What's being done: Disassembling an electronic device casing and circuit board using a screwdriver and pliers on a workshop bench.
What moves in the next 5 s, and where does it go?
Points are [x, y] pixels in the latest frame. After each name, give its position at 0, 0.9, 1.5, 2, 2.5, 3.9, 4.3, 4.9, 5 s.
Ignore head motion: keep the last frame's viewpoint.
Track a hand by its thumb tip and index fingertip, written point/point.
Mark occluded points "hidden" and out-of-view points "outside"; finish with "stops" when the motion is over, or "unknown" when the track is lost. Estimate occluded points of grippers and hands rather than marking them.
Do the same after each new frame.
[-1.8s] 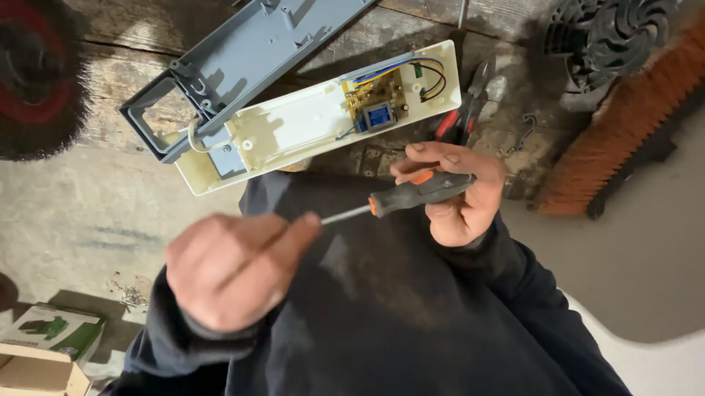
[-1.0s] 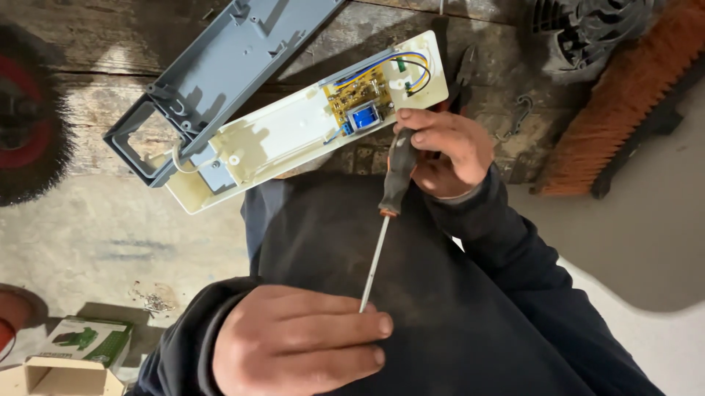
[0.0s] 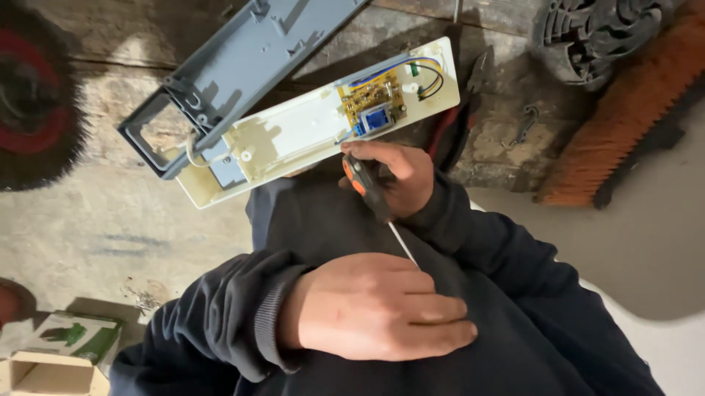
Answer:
grey and orange screwdriver: [384, 213] [379, 134] [508, 84] [516, 120] [496, 69] [496, 69] [496, 69] hidden hidden
blue-grey plastic casing cover: [245, 63] [245, 63] [245, 63] [264, 38] [262, 53] [285, 97] [314, 145] [328, 141] [327, 138]
left hand: [426, 339]/[466, 328] [328, 199]/[340, 176] [254, 168]/[230, 114] [242, 127]/[180, 36] [227, 144]/[143, 62] [225, 173]/[171, 172] [203, 199]/[173, 149] [219, 193]/[188, 153] [207, 185]/[198, 163]
right hand: [350, 175]/[356, 147] [356, 216]/[348, 209] [436, 154]/[441, 146] [463, 154]/[483, 145] [468, 135]/[486, 122] outside [475, 129]/[457, 81] [457, 129]/[417, 85] [457, 121]/[417, 75]

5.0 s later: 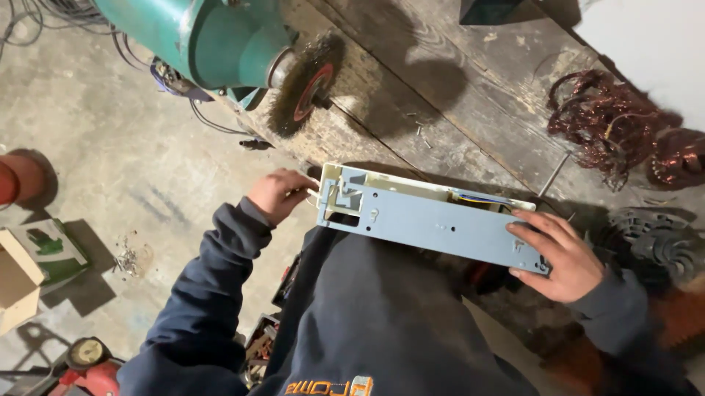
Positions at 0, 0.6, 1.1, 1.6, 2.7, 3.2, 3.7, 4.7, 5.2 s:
blue-grey plastic casing cover: [436, 225] [434, 218] [439, 216] [423, 214] [413, 210] [420, 208] [415, 220] [417, 231] [417, 225]
cream plastic casing with circuit board: [427, 190] [418, 186] [404, 188] [396, 194] [400, 202] [398, 212] [393, 194] [402, 193] [405, 194]
left hand: [307, 195]/[316, 179] [299, 176]/[310, 166] [281, 191]/[295, 190] [290, 198]/[303, 181] [281, 185]/[298, 161] [285, 193]/[293, 167] [299, 213]/[297, 178] [279, 203]/[296, 190] [325, 206]/[326, 165]
right hand: [516, 271]/[511, 227] [517, 254]/[504, 221] [532, 255]/[520, 224] [501, 252]/[491, 225] [490, 248]/[480, 223] [496, 253]/[488, 229] [493, 268]/[487, 246] [494, 292]/[486, 268] [489, 283]/[483, 261]

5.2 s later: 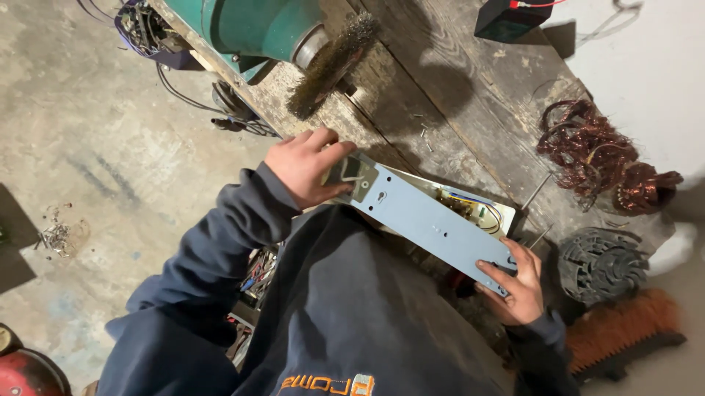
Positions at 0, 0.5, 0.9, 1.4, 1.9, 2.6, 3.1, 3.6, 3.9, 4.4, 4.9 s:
blue-grey plastic casing cover: [424, 221] [422, 223] [425, 227] [432, 225] [437, 217] [436, 218] [444, 211] [446, 210] [446, 210] [439, 207] [436, 210]
left hand: [344, 189]/[353, 148] [350, 185]/[362, 153] [353, 172]/[358, 159] [352, 170]/[362, 154] [354, 174]/[364, 155] [353, 179]/[365, 162] [356, 172]/[362, 161] [355, 176]/[359, 170] [359, 172]/[355, 167] [355, 168]/[348, 167] [349, 177]/[343, 174]
right hand: [480, 285]/[480, 262] [478, 284]/[477, 261] [484, 289]/[481, 267] [491, 286]/[490, 263] [491, 264]/[497, 205] [450, 255]/[440, 183] [454, 247]/[452, 184] [452, 244]/[459, 182] [455, 240]/[459, 181] [455, 238]/[464, 182] [449, 238]/[461, 184]

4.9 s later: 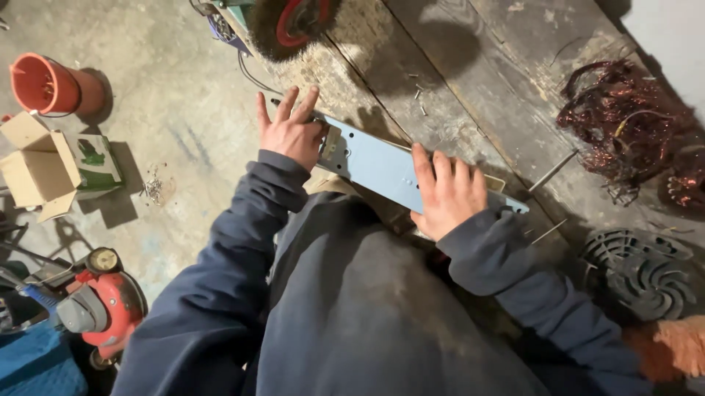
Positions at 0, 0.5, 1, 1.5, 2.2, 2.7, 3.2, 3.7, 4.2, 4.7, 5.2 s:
blue-grey plastic casing cover: [405, 176] [406, 175] [405, 174] [403, 176] [387, 173] [378, 166] [380, 164] [384, 167] [390, 171] [394, 173] [384, 165]
cream plastic casing with circuit board: [402, 147] [402, 147] [402, 147] [402, 147] [402, 147] [391, 147] [408, 151] [410, 157] [412, 160] [409, 164] [407, 165]
left hand: [321, 132]/[317, 130] [307, 151]/[323, 131] [311, 144]/[324, 136] [289, 145]/[295, 106] [266, 139]/[275, 134] [250, 143]/[260, 148] [273, 160]/[278, 139] [285, 151]/[285, 106] [303, 110]/[308, 89] [307, 116]/[314, 92] [302, 108]/[311, 94]
right hand: [416, 210]/[418, 144] [418, 208]/[416, 146] [419, 210]/[415, 145] [417, 217]/[417, 147] [404, 209]/[404, 142] [398, 206]/[396, 138] [397, 206]/[401, 135] [396, 210]/[407, 143] [393, 207]/[415, 149] [392, 203]/[418, 151] [400, 202]/[432, 156]

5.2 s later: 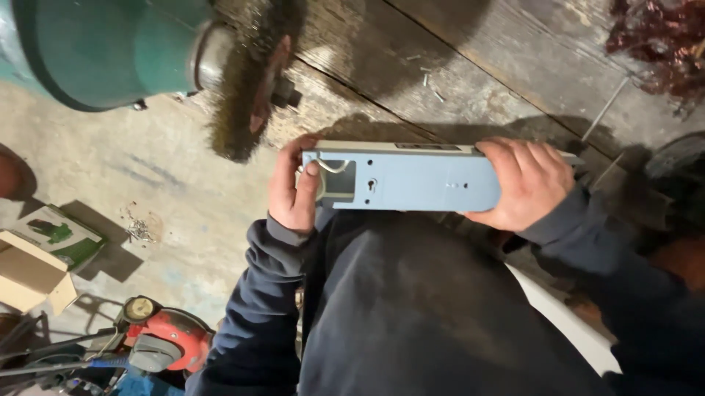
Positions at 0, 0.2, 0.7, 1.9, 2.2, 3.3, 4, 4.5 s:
blue-grey plastic casing cover: [438, 183] [439, 183] [441, 184] [455, 182] [451, 180] [471, 178] [457, 176] [450, 180]
cream plastic casing with circuit board: [436, 148] [444, 154] [443, 157] [429, 144] [427, 144] [439, 133] [349, 130] [347, 133]
small silver screw: [438, 96] [438, 96] [438, 96] [438, 96] [438, 96] [438, 96] [438, 96] [428, 83]
left hand: [312, 166]/[307, 139] [314, 168]/[313, 144] [332, 195]/[318, 144] [383, 207]/[392, 142] [384, 200]/[391, 139] [450, 201]/[485, 137] [447, 203]/[482, 139] [442, 200]/[478, 144]
right hand: [465, 206]/[484, 146] [459, 204]/[482, 146] [466, 198]/[486, 145] [498, 203]/[528, 147] [496, 205]/[530, 146] [505, 201]/[540, 147] [447, 105]/[451, 92] [438, 88]/[439, 79]

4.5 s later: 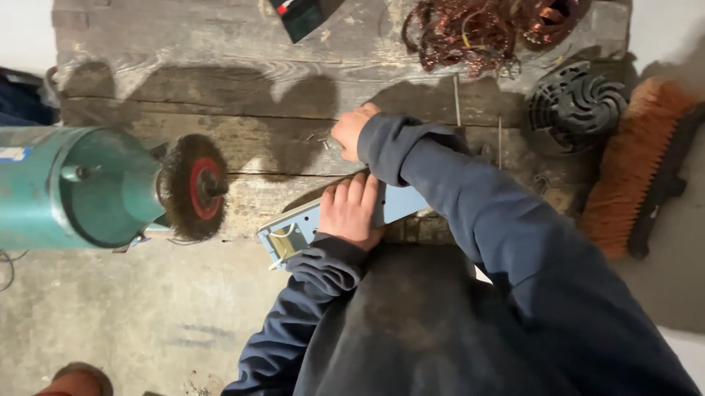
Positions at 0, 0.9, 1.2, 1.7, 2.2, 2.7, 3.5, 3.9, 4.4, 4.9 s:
grey and orange screwdriver: [500, 166] [500, 166] [500, 166] [500, 166] [500, 166] [500, 166] [500, 166] [512, 176] [492, 195] [464, 180]
blue-grey plastic casing cover: [372, 206] [374, 203] [377, 200] [361, 196] [363, 196] [365, 196] [366, 192] [370, 187] [264, 221] [402, 189]
cream plastic casing with circuit board: [303, 208] [308, 207] [382, 174] [370, 168] [368, 167] [371, 168] [370, 165] hidden hidden hidden
small silver screw: [337, 148] [324, 142] [404, 129] [452, 185] [442, 189] [444, 186] [439, 176] [439, 176] hidden hidden
left hand: [379, 224]/[373, 172] [386, 222]/[373, 167] [382, 221]/[374, 169] [372, 221]/[364, 165] [374, 216]/[366, 166] [377, 219]/[368, 163] [380, 211]/[369, 156] [396, 210]/[405, 148] [449, 183]/[461, 177] [435, 184]/[445, 178]
right hand: [347, 148]/[346, 142] [337, 152]/[342, 151] [409, 139]/[411, 125] [458, 191]/[461, 184] [447, 191]/[450, 184] [450, 192]/[453, 177] [480, 207]/[502, 195] [514, 205]/[528, 194] [509, 217]/[524, 189] [482, 192]/[491, 163]

